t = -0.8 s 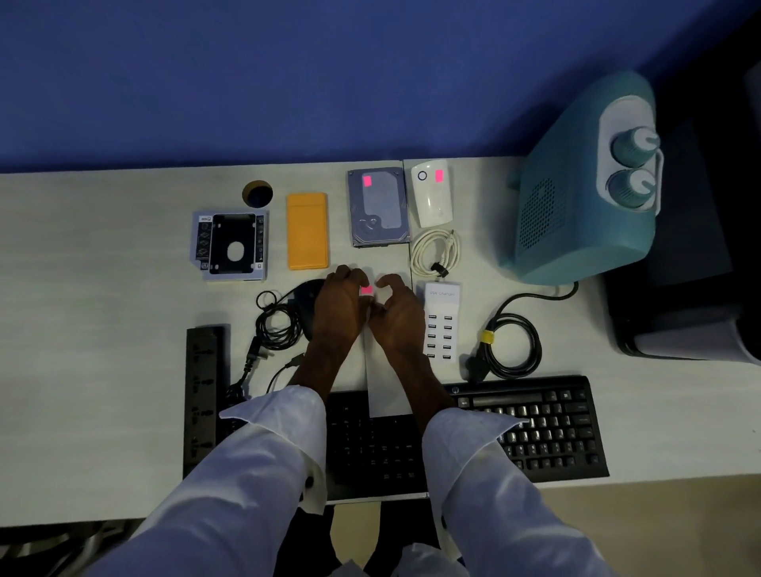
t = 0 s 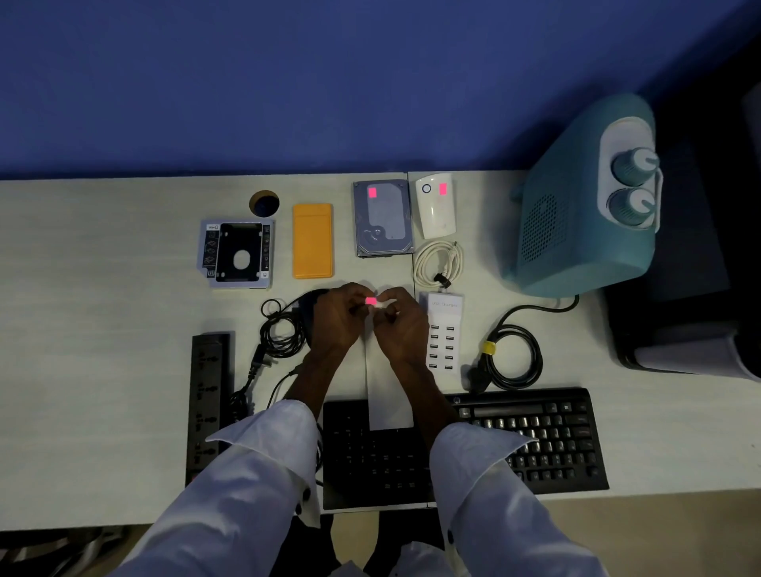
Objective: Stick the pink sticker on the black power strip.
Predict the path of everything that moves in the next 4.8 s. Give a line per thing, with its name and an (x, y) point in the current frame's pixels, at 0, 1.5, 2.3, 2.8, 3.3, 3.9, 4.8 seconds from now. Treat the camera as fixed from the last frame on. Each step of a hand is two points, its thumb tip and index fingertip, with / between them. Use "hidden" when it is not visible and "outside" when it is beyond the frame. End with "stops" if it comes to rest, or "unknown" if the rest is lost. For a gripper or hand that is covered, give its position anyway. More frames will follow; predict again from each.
pink sticker: (371, 301) (291, 340) (253, 407) (212, 405) (211, 408) (210, 412) hidden
black power strip: (208, 402) (208, 402) (204, 403) (225, 428) (225, 427) (218, 431) (197, 389)
white paper envelope: (388, 363) (390, 342) stops
left hand: (368, 305)/(371, 298) (283, 339)/(290, 330) (250, 403)/(183, 366) (189, 424)/(232, 391) (187, 424)/(228, 398) (179, 425)/(226, 399) (236, 389)/(181, 351)
right hand: (378, 308)/(379, 300) (293, 337)/(296, 332) (259, 404)/(260, 401) (217, 404)/(221, 398) (211, 408)/(226, 395) (204, 406)/(242, 394) (266, 380)/(278, 381)

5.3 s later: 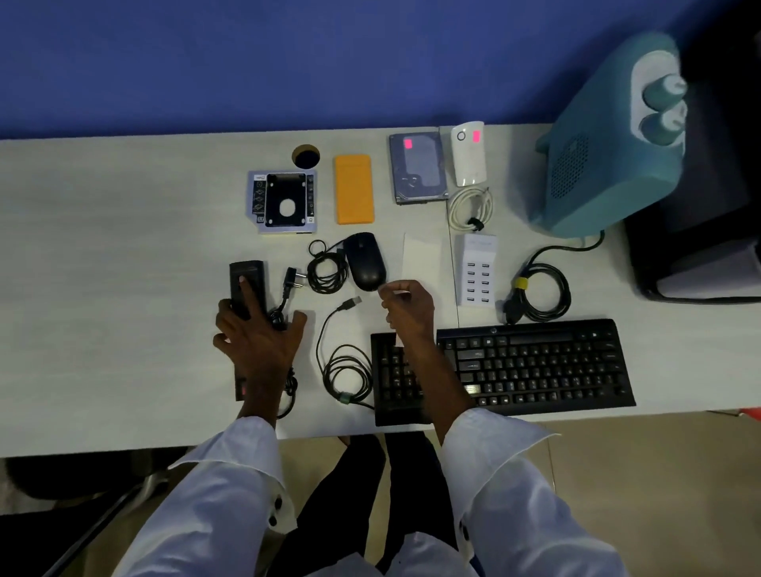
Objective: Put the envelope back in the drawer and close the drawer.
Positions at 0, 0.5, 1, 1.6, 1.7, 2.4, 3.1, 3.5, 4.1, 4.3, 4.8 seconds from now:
white paper envelope: (421, 276) (414, 291) (414, 277) (547, 218) (594, 214) outside outside outside outside outside outside
left hand: (299, 315)/(241, 284) (418, 301)/(398, 290) (419, 290)/(401, 279) (568, 229)/(555, 228) (641, 224)/(622, 221) outside outside outside outside outside outside
right hand: (378, 287)/(385, 289) (435, 301)/(444, 293) (442, 298)/(450, 276) (591, 248)/(592, 250) (664, 245)/(661, 248) outside outside outside outside outside outside

